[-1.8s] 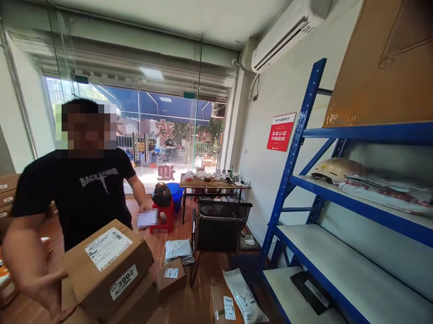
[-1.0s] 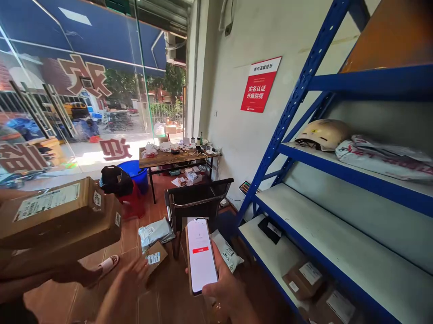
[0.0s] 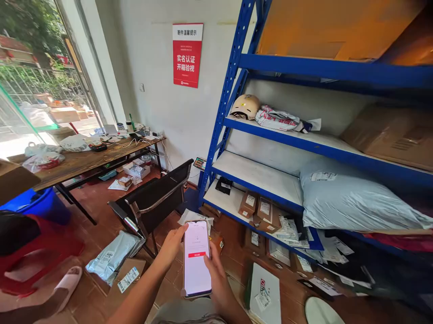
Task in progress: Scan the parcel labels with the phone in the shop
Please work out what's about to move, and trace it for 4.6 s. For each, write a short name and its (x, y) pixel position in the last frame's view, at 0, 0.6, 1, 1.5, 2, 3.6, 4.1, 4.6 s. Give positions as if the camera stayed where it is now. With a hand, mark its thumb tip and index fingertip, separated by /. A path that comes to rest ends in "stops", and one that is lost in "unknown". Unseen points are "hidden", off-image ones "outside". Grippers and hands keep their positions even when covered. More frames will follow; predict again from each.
smartphone: (197, 257) (190, 257) (192, 257) (195, 252) (196, 248) (207, 260) (247, 312) outside
right hand: (205, 256)/(203, 239) (183, 286)/(197, 237) (191, 254)/(197, 240) (204, 250)/(202, 236) (209, 242)/(204, 234) (226, 256)/(215, 247) (268, 316)/(259, 296) unknown

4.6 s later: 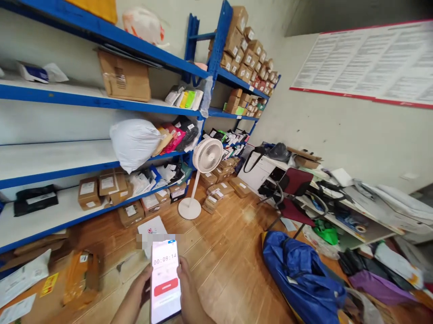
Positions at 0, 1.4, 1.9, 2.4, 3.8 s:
smartphone: (165, 280) (224, 196) (227, 201) (230, 207) (215, 226)
left hand: (157, 262)/(161, 265) (222, 194)/(224, 188) unknown
right hand: (179, 264)/(170, 258) (228, 191)/(224, 192) unknown

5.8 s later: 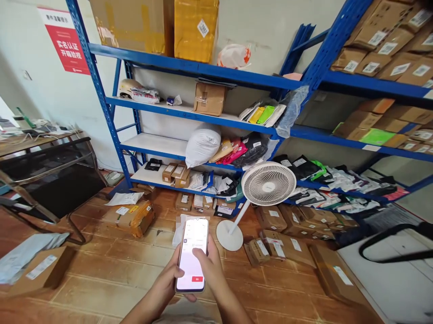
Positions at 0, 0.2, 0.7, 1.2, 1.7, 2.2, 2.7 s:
smartphone: (193, 255) (193, 256) (193, 254) (193, 253) (192, 252) (189, 253) (187, 245)
left hand: (184, 272)/(189, 239) (184, 274)/(188, 239) (182, 270)/(189, 236) (184, 265)/(192, 235) (180, 271)/(187, 234) (178, 274)/(188, 234) (175, 269)/(186, 230)
right hand: (194, 250)/(194, 237) (197, 253)/(195, 239) (200, 259)/(193, 245) (193, 276)/(194, 242) (201, 265)/(191, 242) (198, 260)/(190, 239) (197, 246)/(188, 235)

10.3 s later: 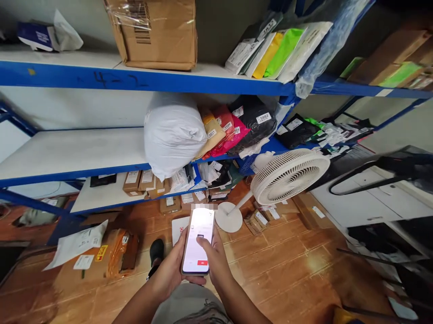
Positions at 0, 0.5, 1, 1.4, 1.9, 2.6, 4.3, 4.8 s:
smartphone: (198, 240) outside outside outside outside (215, 258) (194, 256) (195, 252)
left hand: (185, 232)/(195, 226) outside/(166, 285) unknown
right hand: (196, 236)/(201, 225) outside/(178, 303) outside unknown

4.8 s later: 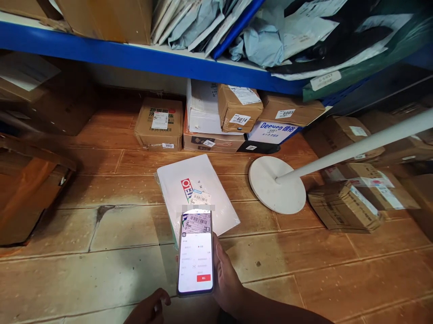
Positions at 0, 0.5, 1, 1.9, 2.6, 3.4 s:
smartphone: (196, 252) (198, 255) (198, 257) (198, 260) (198, 257) (215, 262)
left hand: (159, 320)/(166, 309) (160, 323)/(164, 313) (159, 323)/(166, 313) (159, 319)/(166, 312) (158, 319)/(166, 311) (188, 236)/(184, 237)
right hand: (217, 239)/(197, 231) (203, 270)/(198, 236) (195, 294)/(198, 240) (190, 297)/(197, 241) (190, 297)/(198, 238) (238, 264)/(211, 242)

